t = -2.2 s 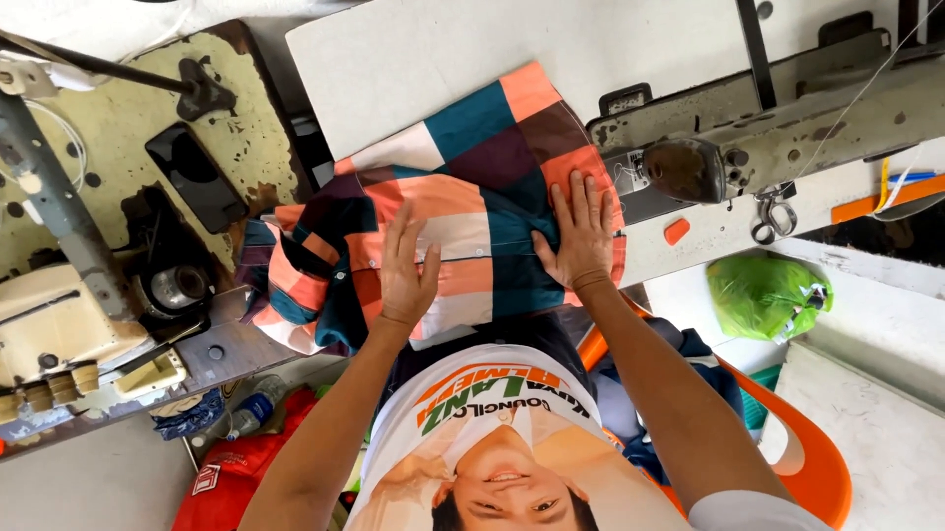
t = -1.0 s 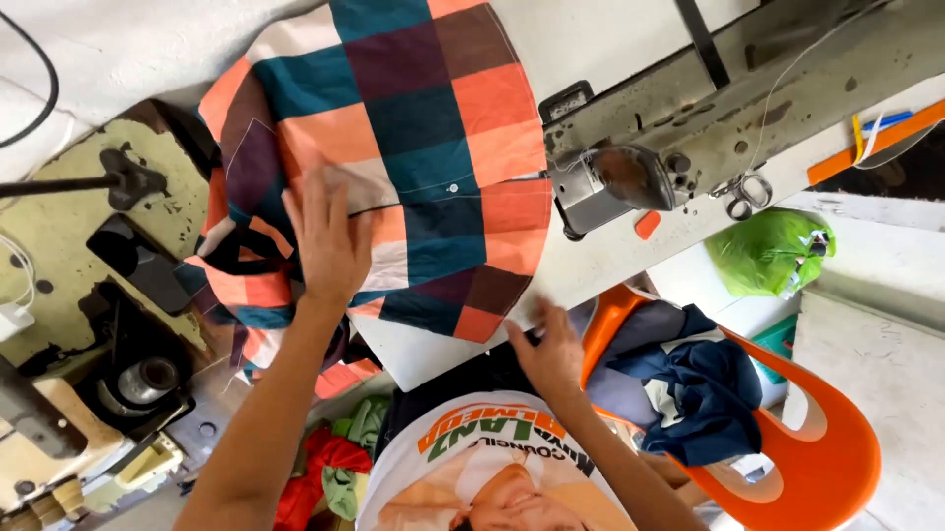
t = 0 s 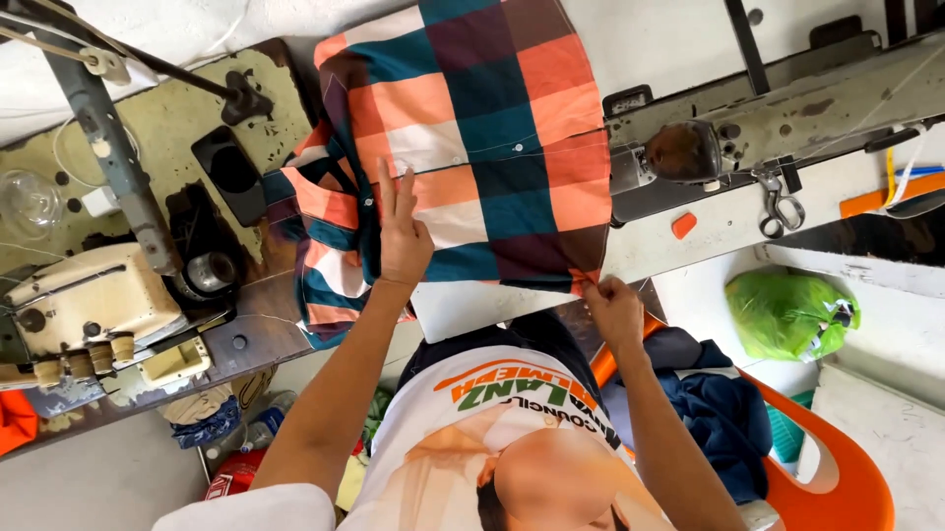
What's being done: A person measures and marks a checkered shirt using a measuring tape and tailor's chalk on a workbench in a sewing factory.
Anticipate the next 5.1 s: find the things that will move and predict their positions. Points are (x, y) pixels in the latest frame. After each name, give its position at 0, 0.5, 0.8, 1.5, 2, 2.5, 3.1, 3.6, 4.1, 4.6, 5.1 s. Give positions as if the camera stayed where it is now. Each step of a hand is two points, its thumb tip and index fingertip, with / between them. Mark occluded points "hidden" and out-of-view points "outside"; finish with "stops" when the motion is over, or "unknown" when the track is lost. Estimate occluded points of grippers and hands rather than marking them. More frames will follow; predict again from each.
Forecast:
checkered shirt: (450, 170) (447, 170) (448, 169) (451, 165) (464, 172) (492, 191) (499, 211) (499, 226) (496, 184) (500, 152) (518, 193)
left hand: (409, 217)/(411, 168) (415, 218)/(398, 179) (424, 206)/(415, 185) (429, 197)/(432, 194) (419, 111)/(392, 80) (463, 104)/(435, 66) (478, 335)/(470, 329) (414, 201)/(383, 178) unknown
right hand: (582, 287)/(592, 297) (581, 287)/(589, 301) (580, 286)/(588, 300) (580, 283)/(587, 296) (617, 298)/(619, 308) (644, 283)/(648, 279) (632, 285)/(636, 288) (642, 300)/(648, 295) (635, 303)/(643, 298) (534, 221)/(563, 174) (582, 289)/(621, 245)

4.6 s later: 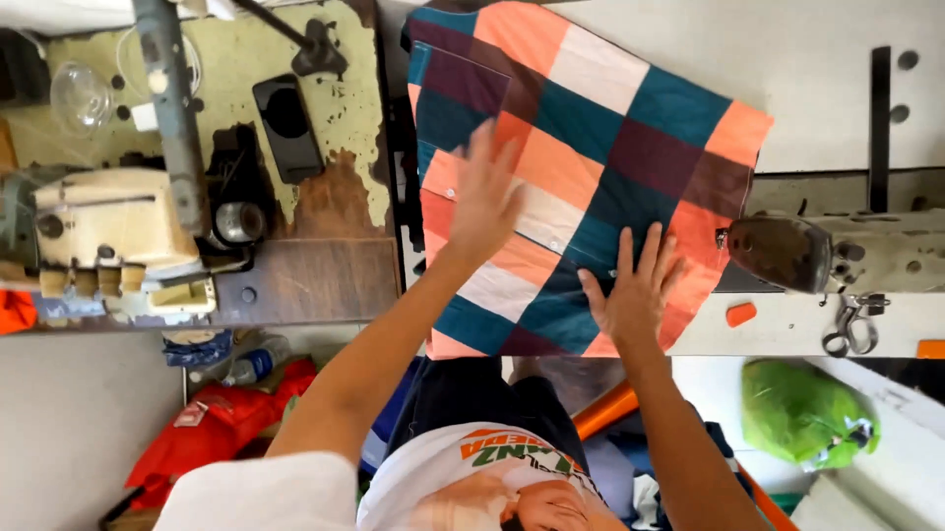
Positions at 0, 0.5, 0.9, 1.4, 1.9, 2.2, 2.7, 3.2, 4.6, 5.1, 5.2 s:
checkered shirt: (569, 192) (572, 236) (576, 218) (585, 216) (459, 257) (464, 258) (459, 246) (465, 239) (485, 191) (458, 208) (450, 212)
left hand: (526, 186)/(521, 146) (423, 297)/(429, 302) (411, 214)/(418, 223) (510, 172)/(469, 112) (325, 241)/(290, 230) (313, 282)/(271, 267) (376, 115)/(353, 74) (376, 202)/(378, 175) (457, 162)/(435, 110) (273, 264)/(246, 258) (304, 269)/(243, 260)
right hand: (581, 273)/(627, 232) (607, 355)/(662, 322) (620, 360)/(677, 331) (620, 350)/(678, 324) (559, 316)/(604, 269) (534, 279)/(566, 222) (533, 268)/(563, 211) (524, 251)/(542, 191) (532, 293)/(562, 252) (531, 298)/(568, 261) (523, 304)/(559, 265)

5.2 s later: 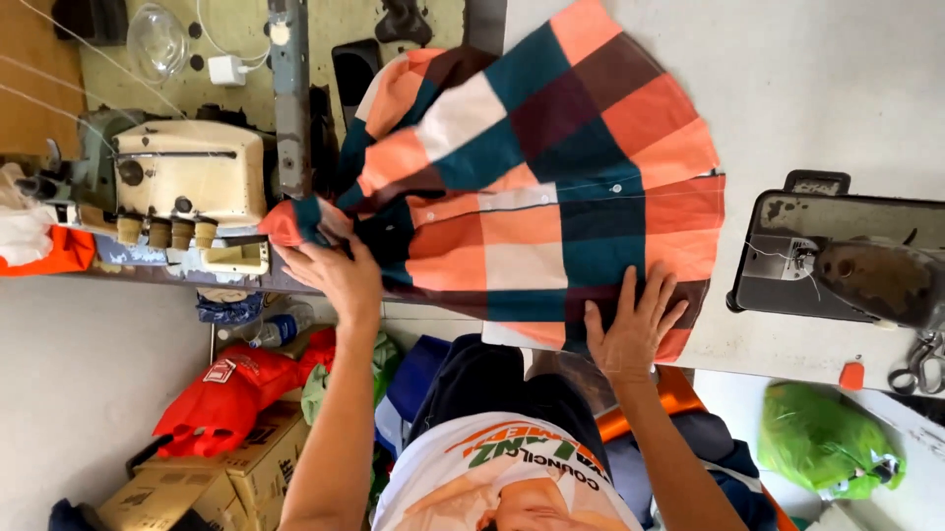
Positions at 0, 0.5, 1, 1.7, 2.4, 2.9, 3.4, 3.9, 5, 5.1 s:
checkered shirt: (524, 199) (536, 188) (560, 180) (544, 221) (547, 218) (562, 193) (566, 180) (569, 173) (546, 193) (546, 193)
left hand: (366, 241)/(311, 226) (622, 107)/(600, 52) (656, 80)/(660, 38) (505, 347)/(505, 319) (527, 382)/(520, 350) (522, 47)/(516, 42) outside (614, 64)/(618, 7) (532, 410)/(531, 391) (549, 413)/(550, 395)
right hand: (587, 301)/(631, 266) (580, 320)/(621, 282) (537, 336)/(556, 292) (614, 369)/(642, 332) (617, 453)/(651, 420) (515, 312)/(526, 273) (512, 307)/(523, 267) (546, 315)/(554, 281) outside (941, 405)/(939, 413)

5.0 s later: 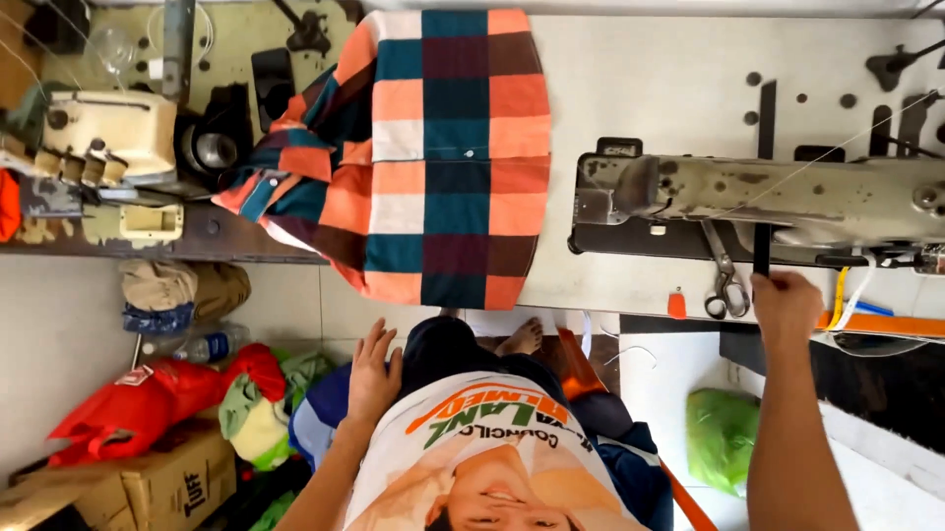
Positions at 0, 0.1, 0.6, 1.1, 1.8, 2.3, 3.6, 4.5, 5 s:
long black ruler: (765, 170) (747, 221) (547, 331) (544, 224) (605, 197) stops
yellow and white measuring tape: (848, 298) (848, 298) (848, 298) (848, 298) (848, 298) (875, 273) (512, 355) (445, 334) (407, 283)
left hand: (399, 349)/(398, 331) (407, 343)/(410, 328) (461, 282)/(473, 272) (430, 268)/(442, 262) (416, 307)/(426, 298) (422, 340)/(429, 334) (241, 409)/(234, 402) (338, 239)/(350, 236) (392, 269)/(405, 267)
right hand: (752, 276)/(762, 280) (733, 320)/(737, 331) (553, 443)/(554, 442) (517, 326)/(522, 326) (646, 302)/(651, 294) (851, 273)/(902, 276) (518, 374)/(521, 367) (588, 452)/(581, 450) (663, 309)/(677, 289)

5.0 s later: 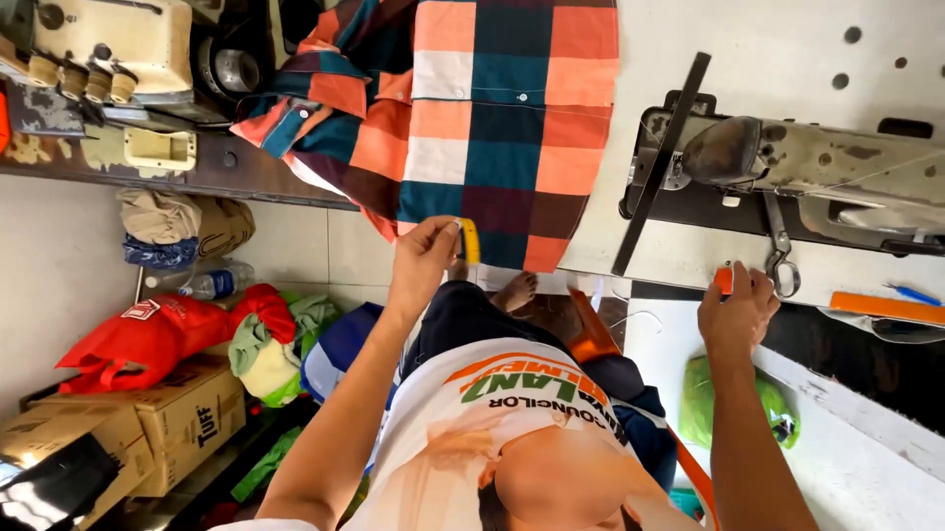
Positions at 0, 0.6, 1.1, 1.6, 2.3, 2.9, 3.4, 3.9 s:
checkered shirt: (450, 118) (450, 118) (450, 118) (450, 118) (450, 118) (459, 81) (461, 74) (466, 77)
yellow and white measuring tape: (468, 243) (444, 256) (404, 280) (481, 134) (465, 111) (488, 161) (503, 167) (432, 166)
orange tailor's chalk: (723, 280) (740, 285) (690, 300) (600, 259) hidden hidden hidden hidden
left hand: (452, 226)/(464, 225) (443, 258)/(453, 264) (392, 294)/(396, 288) (493, 123)/(499, 133) (489, 41)/(486, 51) (552, 86)/(538, 93) (601, 46)/(597, 26) (440, 62)/(440, 60)
right hand: (719, 285)/(736, 266) (729, 283)/(730, 275) (689, 285)/(694, 276) (604, 238)/(606, 228) (600, 97)/(617, 99) (574, 98)/(583, 94) (593, 110)/(597, 106) (598, 101)/(598, 103)

